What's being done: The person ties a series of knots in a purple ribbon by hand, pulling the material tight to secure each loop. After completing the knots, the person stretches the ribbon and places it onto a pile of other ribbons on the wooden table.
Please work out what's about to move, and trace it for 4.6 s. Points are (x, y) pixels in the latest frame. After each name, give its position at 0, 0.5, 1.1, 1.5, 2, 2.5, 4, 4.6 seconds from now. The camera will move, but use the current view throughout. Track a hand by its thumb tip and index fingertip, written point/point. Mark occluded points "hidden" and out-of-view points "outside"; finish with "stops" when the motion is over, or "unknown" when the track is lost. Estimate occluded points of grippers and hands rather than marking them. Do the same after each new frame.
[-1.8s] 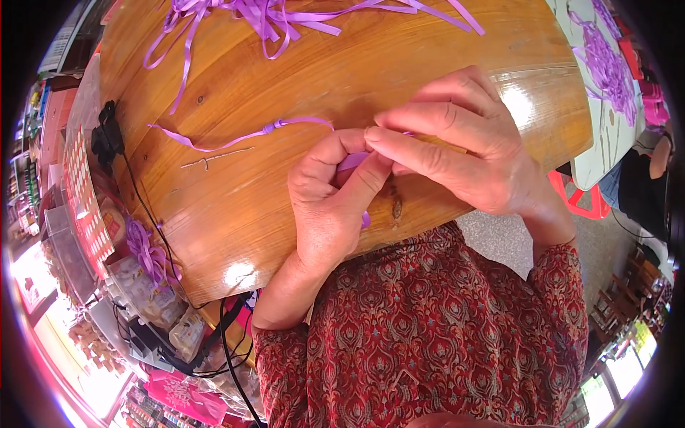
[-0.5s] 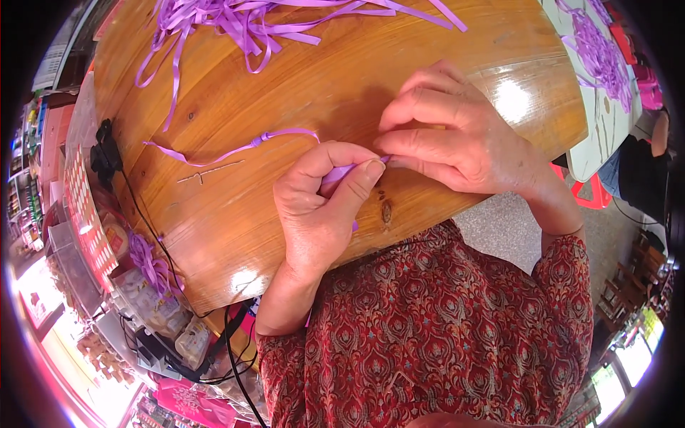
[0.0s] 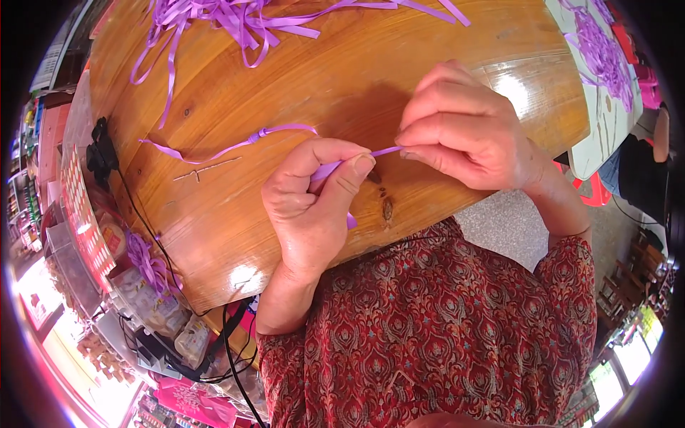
purple ribbon with clasp ends: (325, 171) (346, 176) (312, 111) (274, 168) (323, 180) (326, 83) (284, 136) (282, 128)
left hand: (362, 156)/(359, 153) (385, 167)/(374, 136) (272, 158)/(265, 145) (299, 180)/(318, 164) (315, 187)/(317, 171) (159, 219)/(155, 218) (267, 169)/(235, 111) (305, 186)/(297, 166)
right hand: (414, 154)/(412, 138) (417, 127)/(406, 104) outside (336, 191)/(294, 167) (356, 176)/(337, 165) (569, 35)/(564, 25) (328, 149)/(285, 99) (328, 196)/(299, 172)

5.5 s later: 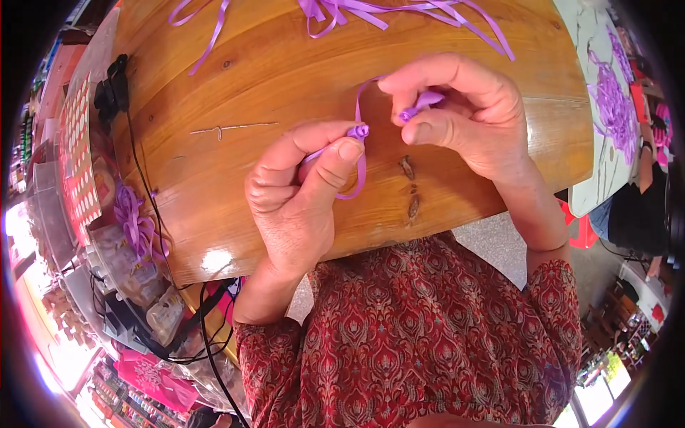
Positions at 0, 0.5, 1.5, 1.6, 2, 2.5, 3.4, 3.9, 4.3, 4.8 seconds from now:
purple ribbon with clasp ends: (359, 98) (354, 86) (356, 86) (358, 83) (362, 85) (361, 84) (371, 79) stops
left hand: (349, 147)/(345, 126) (352, 138)/(346, 114) (368, 153)/(356, 128) (372, 149)/(358, 122) (362, 150)/(353, 122) (357, 148)/(363, 125) (374, 161)/(378, 143) (380, 164)/(379, 146) (360, 148)/(360, 129) (361, 150)/(359, 131)
right hand: (404, 142)/(385, 88) (411, 130)/(386, 91) (400, 159)/(384, 117) (398, 154)/(379, 113) (407, 139)/(393, 102) (381, 193)/(365, 146) (394, 167)/(379, 123) (397, 167)/(385, 129) (401, 166)/(365, 107) (413, 154)/(397, 99)

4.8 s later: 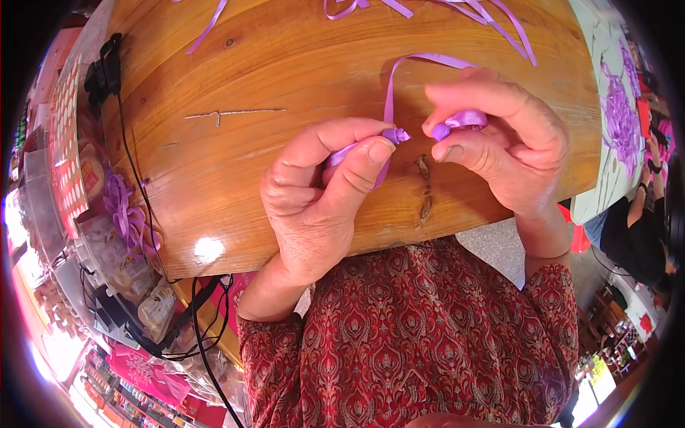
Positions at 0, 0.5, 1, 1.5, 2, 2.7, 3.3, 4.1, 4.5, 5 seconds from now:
purple ribbon with clasp ends: (393, 73) (391, 74) (391, 75) (390, 78) (389, 84) (390, 90) (391, 94) (395, 94) (396, 92) (399, 87)
left hand: (380, 146)/(379, 125) (378, 148)/(375, 127) (382, 150)/(379, 131) (389, 159)/(384, 142) (392, 164)/(387, 150) (390, 162)/(391, 148) (392, 158)/(392, 147) (400, 164)/(396, 153) (399, 155)/(397, 144) (402, 148)/(396, 127)
right hand: (436, 155)/(426, 95) (429, 146)/(420, 119) (428, 142)/(422, 125) (430, 152)/(423, 131) (424, 156)/(423, 140) (427, 162)/(427, 137) (428, 154)/(429, 137) (430, 158)/(429, 140) (428, 155)/(429, 133) (429, 145)/(425, 129)

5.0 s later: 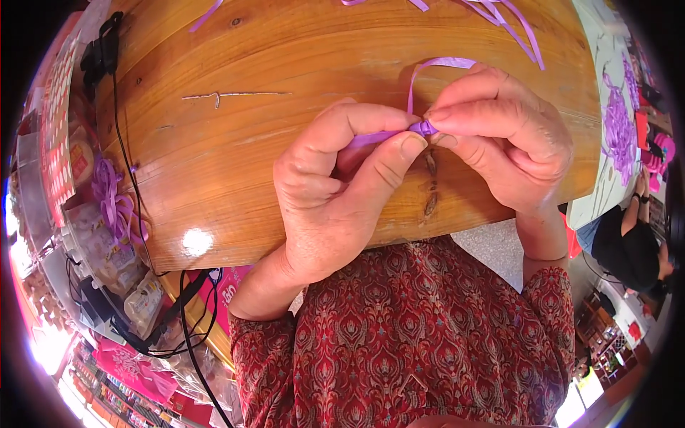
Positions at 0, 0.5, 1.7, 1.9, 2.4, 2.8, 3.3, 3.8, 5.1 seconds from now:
left hand: (414, 139)/(409, 117) (407, 146)/(399, 124) (410, 157)/(409, 137) (414, 157)/(418, 131) (420, 143)/(413, 119) (416, 149)/(417, 127) (416, 149)/(419, 126) (415, 147)/(415, 123) (411, 158)/(412, 140)
right hand: (441, 139)/(440, 120) (438, 139)/(438, 125) (439, 147)/(446, 122) (446, 147)/(455, 124) (443, 140)/(445, 115) (439, 144)/(439, 122) (452, 137)/(446, 116) (460, 128)/(459, 110) (436, 150)/(439, 130)

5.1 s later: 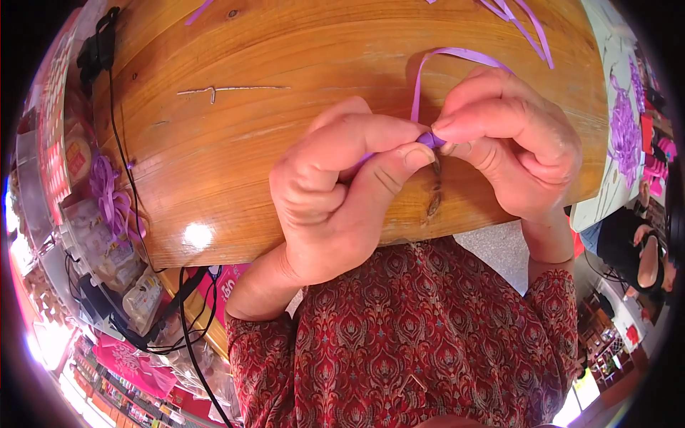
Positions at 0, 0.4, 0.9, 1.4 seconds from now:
purple ribbon with clasp ends: (421, 70) (427, 79) (428, 80) (433, 78)
left hand: (415, 155)/(418, 135) (419, 138)/(436, 150) (450, 183)/(454, 176) (459, 200)/(456, 186)
right hand: (443, 147)/(447, 124) (453, 161)/(448, 120) (467, 186)/(479, 155) (473, 195)/(484, 169)

